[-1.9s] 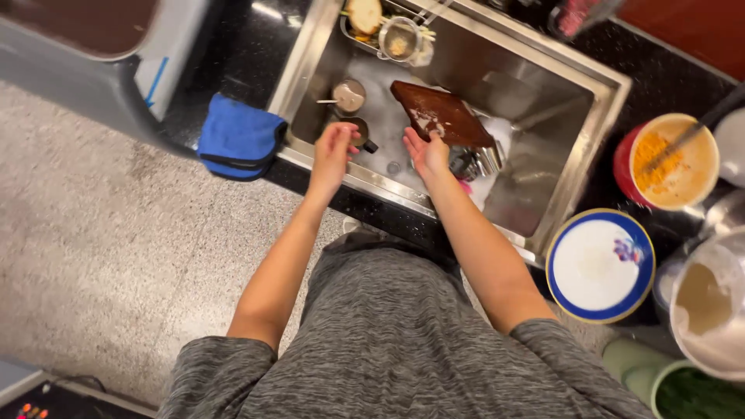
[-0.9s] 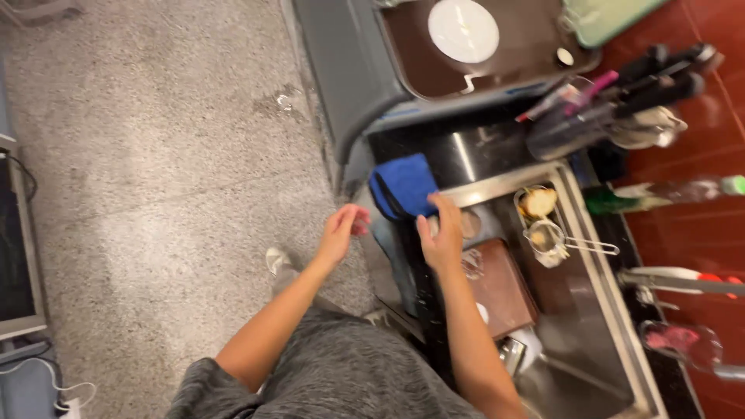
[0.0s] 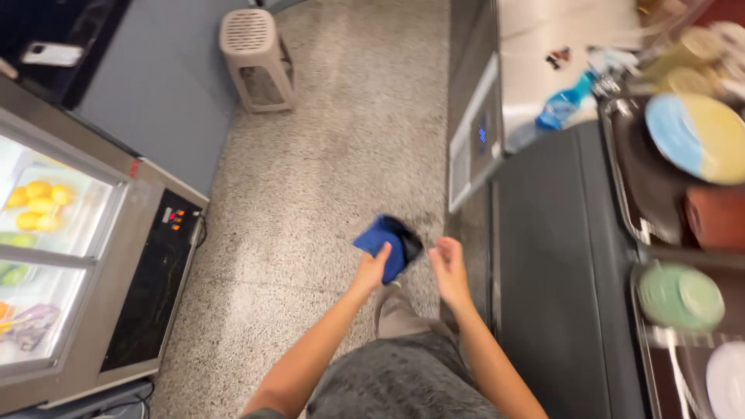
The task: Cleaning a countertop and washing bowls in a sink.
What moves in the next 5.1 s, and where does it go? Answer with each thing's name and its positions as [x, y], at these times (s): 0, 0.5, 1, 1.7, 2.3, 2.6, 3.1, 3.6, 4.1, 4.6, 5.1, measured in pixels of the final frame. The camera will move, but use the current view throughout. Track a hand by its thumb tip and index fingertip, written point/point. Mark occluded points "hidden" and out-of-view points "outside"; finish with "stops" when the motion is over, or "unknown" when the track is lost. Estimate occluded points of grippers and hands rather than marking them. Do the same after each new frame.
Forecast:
blue cloth with black trim: [389, 244] [318, 191] [364, 154] [298, 172] [303, 135] [289, 99] [362, 121] [374, 100] [372, 120] [389, 114] [427, 110]
blue spray bottle: [568, 102] [530, 164] [502, 180] [417, 182] [409, 195] [391, 184] [405, 225] [397, 282] [428, 268] [439, 221] [440, 232]
left hand: [389, 249]/[390, 243] [324, 196]/[321, 187] [352, 158]/[360, 156] [281, 170]/[291, 167] [284, 131]/[300, 128] [282, 91]/[297, 93] [379, 171]/[383, 125] [394, 130]/[397, 90] [358, 161]/[381, 150] [397, 157]/[411, 148] [365, 162]/[368, 153]
right hand: [432, 252]/[438, 238] [502, 165]/[545, 162] [509, 156]/[549, 149] [426, 129]/[434, 134] [414, 142]/[417, 149] [398, 134]/[402, 146] [430, 184]/[428, 193] [442, 275]/[438, 272] [457, 271]/[459, 267] [459, 233]/[458, 233] [446, 246]/[445, 246]

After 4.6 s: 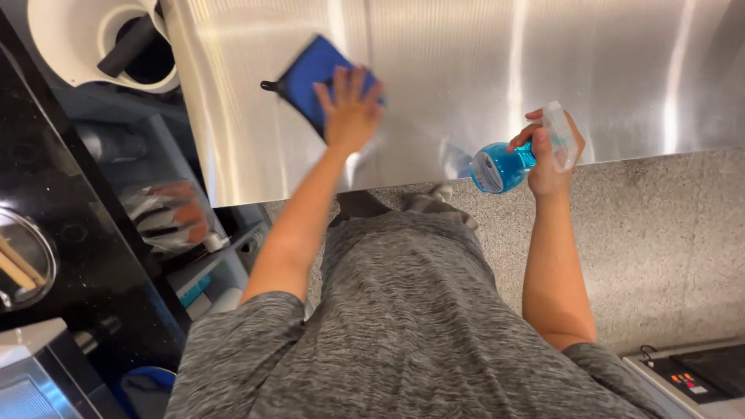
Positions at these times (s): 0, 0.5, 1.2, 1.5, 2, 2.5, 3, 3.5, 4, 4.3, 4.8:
blue cloth with black trim: [326, 88] [347, 40] [348, 57] [375, 84] [455, 97] [477, 175] [451, 313] [484, 314] [501, 312] [452, 278] [385, 262]
blue spray bottle: [512, 162] [508, 175] [472, 163] [488, 191] [500, 272] [436, 338] [440, 397] [436, 379] [471, 383] [485, 372] [540, 295]
left hand: [380, 109]/[379, 84] [366, 157]/[358, 146] [389, 62]/[381, 14] [399, 109]/[416, 75] [490, 110]/[505, 59] [500, 201]/[529, 167] [441, 334]/[471, 331] [482, 333]/[509, 328] [513, 328]/[537, 319] [455, 297]/[479, 284] [407, 253]/[402, 230]
right hand: [539, 130]/[530, 117] [537, 149]/[529, 140] [506, 146]/[498, 135] [532, 180]/[524, 170] [553, 294]/[545, 272] [473, 359]/[472, 343] outside/[472, 405] [463, 389]/[461, 376] [485, 388]/[489, 379] [511, 374]/[509, 358] [547, 287]/[564, 272]

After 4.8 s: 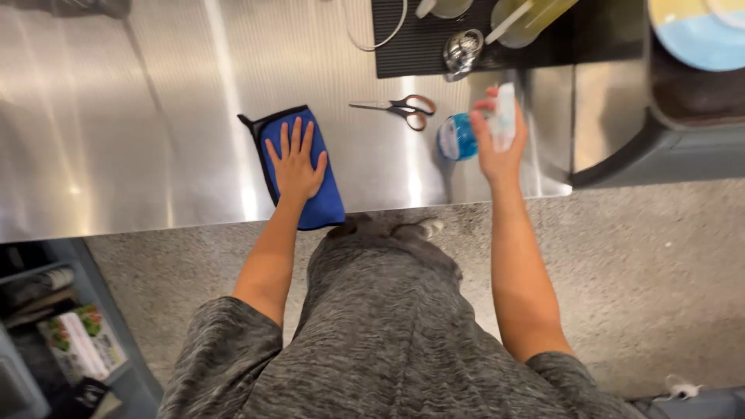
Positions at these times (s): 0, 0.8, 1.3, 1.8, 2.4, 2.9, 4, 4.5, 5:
blue cloth with black trim: [298, 166] [283, 191] [348, 184] [302, 225] [330, 212] [320, 212] [304, 127] [305, 128] [312, 228]
blue spray bottle: [469, 133] outside stops
left hand: [324, 153]/[309, 121] [284, 199]/[266, 184] [220, 335]/[227, 323] [222, 304]/[237, 287] [260, 270]/[276, 259] [147, 264]/[172, 244] [298, 204]/[313, 146] [311, 199]/[325, 162] [319, 252]/[317, 246]
right hand: [472, 114]/[489, 92] [320, 199]/[323, 183] [319, 190]/[329, 153] [291, 259]/[288, 219] [308, 232]/[295, 205] [299, 227]/[296, 197] [298, 276]/[303, 268] [273, 280]/[273, 270] [286, 305]/[297, 295]

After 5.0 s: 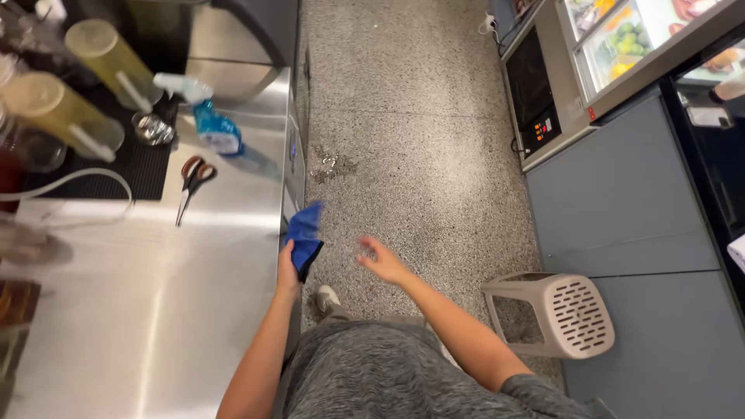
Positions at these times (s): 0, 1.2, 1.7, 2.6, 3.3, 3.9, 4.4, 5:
blue cloth with black trim: [304, 239] [259, 168] [195, 232] hidden hidden hidden hidden hidden
left hand: [287, 240]/[299, 237] [234, 148]/[177, 142] [317, 219]/[327, 218] outside outside outside unknown
right hand: [357, 260]/[354, 247] [309, 215]/[313, 188] [367, 213]/[363, 208] outside outside unknown

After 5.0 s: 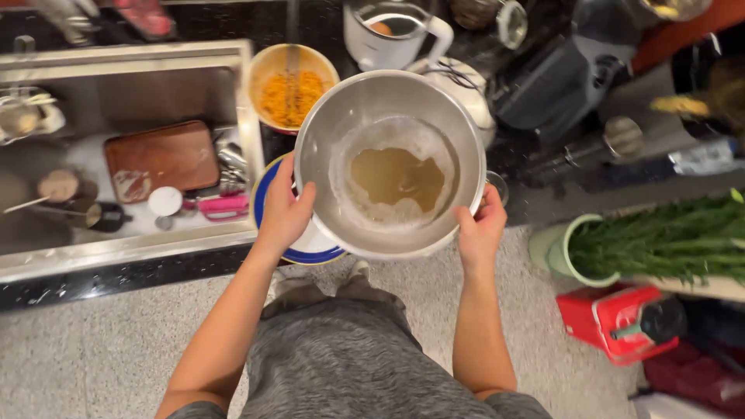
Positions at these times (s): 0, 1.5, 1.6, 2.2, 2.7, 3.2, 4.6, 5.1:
large steel mixing bowl: [390, 164] [182, 174] [178, 171] [172, 169] [173, 178] [159, 165] [182, 138] [150, 161]
left hand: [312, 185]/[306, 150] outside/[46, 215] outside/[53, 216] [21, 217]/outside [22, 207]/[28, 187] [20, 195]/[26, 180] [25, 106]/[36, 106] outside
right hand: [457, 207]/[466, 194] [121, 135]/[139, 146] [120, 131]/[143, 147] [124, 114]/[123, 99] [28, 27]/outside [45, 98]/[56, 78] [112, 94]/[117, 87] [10, 116]/[2, 110]

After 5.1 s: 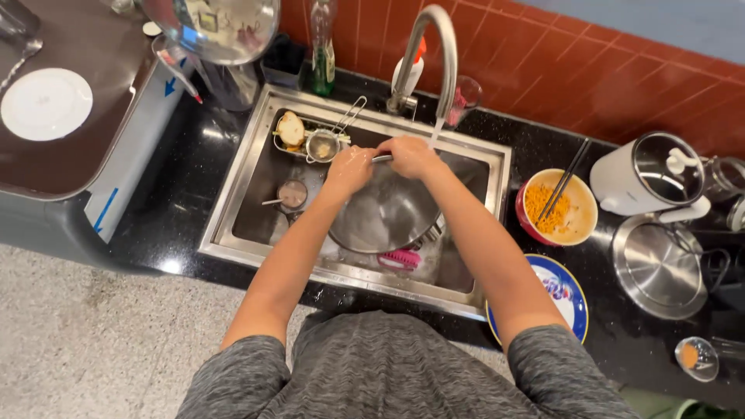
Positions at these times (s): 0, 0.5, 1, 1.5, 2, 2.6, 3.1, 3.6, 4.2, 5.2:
large steel mixing bowl: [382, 203] [409, 198] [429, 191] [381, 190] [401, 209] [435, 214] [419, 212] [414, 210] [426, 205] [434, 206]
left hand: [369, 160]/[377, 149] [448, 165]/[439, 154] [381, 162]/[380, 157] [333, 211]/[338, 208] [346, 205]/[351, 208] [430, 165]/[437, 162] [375, 196]/[375, 187] [374, 186]/[384, 168] [429, 153]/[415, 143] [367, 197]/[361, 192]
right hand: [388, 161]/[381, 154] [461, 192]/[460, 181] [484, 197]/[480, 203] [420, 162]/[421, 160] [432, 168]/[435, 167] [480, 230]/[487, 204] [478, 222]/[482, 203] [435, 168]/[430, 161] [477, 202]/[475, 195] [485, 221]/[482, 201]

